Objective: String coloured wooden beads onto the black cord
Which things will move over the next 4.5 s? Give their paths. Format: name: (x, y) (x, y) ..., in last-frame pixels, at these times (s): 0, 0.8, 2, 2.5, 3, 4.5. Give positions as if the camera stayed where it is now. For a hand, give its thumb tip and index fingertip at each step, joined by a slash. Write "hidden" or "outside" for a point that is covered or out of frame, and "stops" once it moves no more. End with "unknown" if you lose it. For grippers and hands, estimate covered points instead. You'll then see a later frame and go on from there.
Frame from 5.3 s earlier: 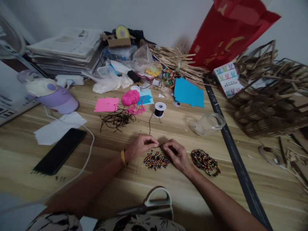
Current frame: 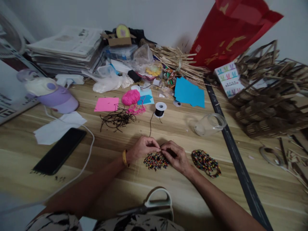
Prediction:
small wooden bead: (160, 150) (158, 143) hidden hidden hidden hidden
left hand: (161, 151)/(159, 150) (159, 145)/(156, 146) (158, 146)/(157, 147) (158, 148)/(156, 147) (158, 149)/(156, 147) (160, 153)/(159, 155)
right hand: (163, 151)/(161, 151) (166, 148)/(164, 144) (163, 149)/(162, 149) (172, 141)/(168, 143) (175, 141)/(172, 140) (166, 149)/(164, 150)

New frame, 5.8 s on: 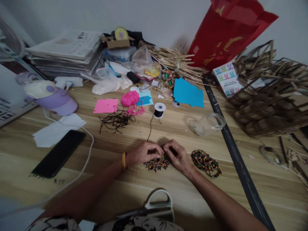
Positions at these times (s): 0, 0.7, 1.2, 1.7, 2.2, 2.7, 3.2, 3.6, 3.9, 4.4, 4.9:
left hand: (161, 157)/(162, 157) (161, 163)/(162, 164) (162, 163)/(163, 164) (165, 168)/(166, 171) (165, 170)/(167, 173) (166, 170)/(166, 173) (165, 169)/(165, 173) (164, 171)/(164, 175) (164, 172)/(165, 176) (164, 173)/(165, 176) (164, 166)/(164, 168)

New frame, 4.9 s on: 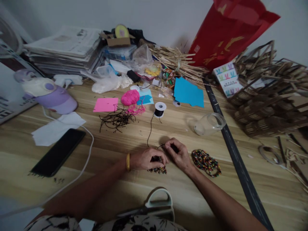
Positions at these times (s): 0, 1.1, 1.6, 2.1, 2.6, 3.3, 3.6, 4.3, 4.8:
orange wooden bead: (165, 165) (162, 156) (161, 157) (158, 146) stops
left hand: (165, 166)/(164, 167) (162, 158)/(162, 159) (161, 157)/(162, 157) (159, 147)/(157, 145) (158, 148)/(157, 146) (156, 145)/(156, 144) (156, 147)/(156, 145) stops

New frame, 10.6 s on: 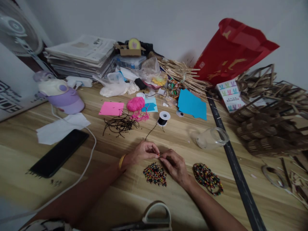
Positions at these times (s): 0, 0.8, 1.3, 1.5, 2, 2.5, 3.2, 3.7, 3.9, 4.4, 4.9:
left hand: (161, 159)/(158, 155) (161, 159)/(159, 158) (158, 152)/(156, 152) (158, 152)/(156, 151) (158, 152)/(155, 151) (159, 153)/(157, 153) (159, 156)/(159, 157) (157, 156)/(157, 157) (157, 156)/(157, 157) (154, 164)/(156, 167) (153, 164)/(155, 167)
right hand: (162, 159)/(161, 159) (161, 161)/(160, 158) (168, 157)/(166, 154) (172, 154)/(167, 153) (190, 145)/(182, 145) (174, 151)/(174, 147) (162, 158)/(160, 159) stops

